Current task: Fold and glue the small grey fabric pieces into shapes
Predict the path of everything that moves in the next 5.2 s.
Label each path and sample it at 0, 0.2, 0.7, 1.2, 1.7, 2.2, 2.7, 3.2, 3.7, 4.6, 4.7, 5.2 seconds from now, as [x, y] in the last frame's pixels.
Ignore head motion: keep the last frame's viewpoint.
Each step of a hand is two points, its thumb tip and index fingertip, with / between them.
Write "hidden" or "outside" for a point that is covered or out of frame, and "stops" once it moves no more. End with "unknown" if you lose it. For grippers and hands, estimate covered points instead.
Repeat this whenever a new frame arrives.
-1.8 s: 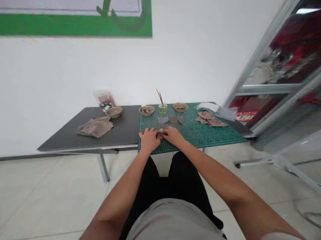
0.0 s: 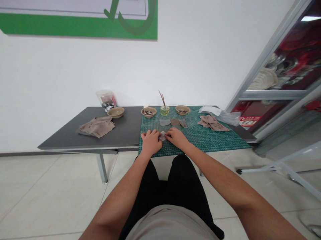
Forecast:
small grey fabric square: [162, 136] [164, 136] [163, 136] [162, 134] [161, 134] [161, 135] [161, 135] [165, 130] [165, 129] [166, 130] [167, 129] [165, 131]
small dark brown piece: hidden hidden hidden hidden hidden hidden [158, 136] [151, 131] [155, 129] [156, 132] stops
left hand: [159, 139]/[161, 138] [160, 139]/[161, 138] [160, 139]/[161, 137] [160, 138]/[160, 138] [159, 139]/[161, 132] [161, 135]/[161, 133] [160, 137]/[159, 136] [154, 132]/[153, 131] [158, 132]/[157, 130] [158, 134]/[158, 133] stops
right hand: [166, 136]/[166, 138] [166, 141]/[166, 142] [167, 137]/[168, 138] [162, 137]/[162, 138] [162, 136]/[162, 137] [163, 136]/[162, 137] [161, 139]/[160, 132] [164, 130]/[167, 129] [166, 129]/[166, 128] [165, 131]/[165, 132] stops

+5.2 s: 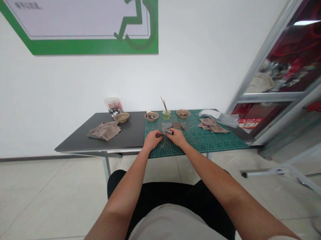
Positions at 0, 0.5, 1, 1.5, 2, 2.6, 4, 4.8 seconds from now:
small grey fabric square: [167, 133] [168, 130] [170, 130] [168, 129] [169, 128] [163, 133] [164, 140] [164, 139]
right hand: [166, 134]/[166, 134] [168, 133]/[169, 133] [168, 132]/[169, 132] [168, 130]/[165, 125] [167, 129]/[169, 127] [159, 132]/[162, 130] [159, 137]/[161, 137] [160, 136]/[160, 137]

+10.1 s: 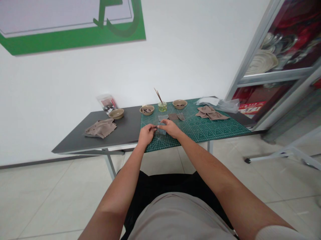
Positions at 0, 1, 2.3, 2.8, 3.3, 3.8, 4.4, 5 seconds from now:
small grey fabric square: [161, 130] [161, 127] [161, 128] [161, 128] [162, 125] [167, 121] [159, 129] [161, 131]
left hand: [155, 129]/[157, 129] [156, 129]/[154, 128] [156, 130]/[155, 130] [156, 129]/[155, 130] [154, 128]/[155, 125] [155, 126]/[151, 123] [153, 125]/[154, 129] [159, 130]/[160, 128]
right hand: [158, 127]/[160, 126] [159, 125]/[162, 120] [156, 127]/[157, 126] [157, 127]/[158, 125] [158, 123]/[159, 123] [163, 121]/[161, 119] [158, 133]/[156, 123] [162, 129]/[160, 127]

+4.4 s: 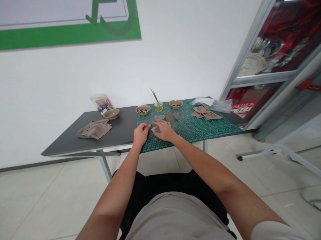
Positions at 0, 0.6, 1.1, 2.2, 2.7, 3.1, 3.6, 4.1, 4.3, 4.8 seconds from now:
small grey fabric square: [155, 129] [158, 131] [157, 132] [157, 131] [158, 131] [157, 130] [157, 130] [158, 130] [158, 130] [146, 124]
small dark brown piece: [149, 126] [152, 129] hidden hidden hidden hidden hidden hidden [151, 128] [139, 125]
left hand: [150, 125]/[150, 129] [156, 130]/[156, 128] [155, 132]/[157, 131] [154, 131]/[158, 128] [151, 132]/[157, 127] [151, 132]/[157, 127] [153, 131]/[157, 129] [156, 131]/[159, 128] [151, 128]/[154, 125] [140, 124]/[139, 121]
right hand: [155, 133]/[152, 123] [159, 129]/[157, 127] [158, 131]/[157, 132] [160, 134]/[158, 134] [160, 133]/[158, 134] [158, 133]/[156, 134] [159, 133]/[157, 134] [160, 132]/[158, 125] [160, 130]/[158, 124] [146, 124]/[145, 124]

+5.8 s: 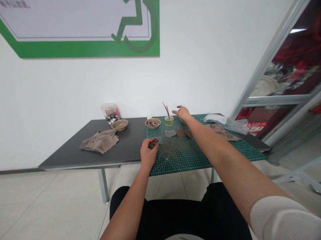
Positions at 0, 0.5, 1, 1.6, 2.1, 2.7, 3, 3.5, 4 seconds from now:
long wooden glue brush: [166, 110] [166, 110] [166, 109] [170, 108] [176, 105] [188, 126] [183, 139] stops
left hand: [158, 143]/[156, 140] [160, 145]/[160, 143] [160, 144]/[160, 144] [160, 144]/[160, 143] [160, 144]/[160, 141] [163, 144]/[160, 140] stops
right hand: [173, 111]/[177, 107] [168, 110]/[169, 109] [170, 113]/[165, 111] [169, 108]/[169, 110] [175, 103]/[176, 105] [192, 121]/[193, 123] [185, 136]/[185, 136] stops

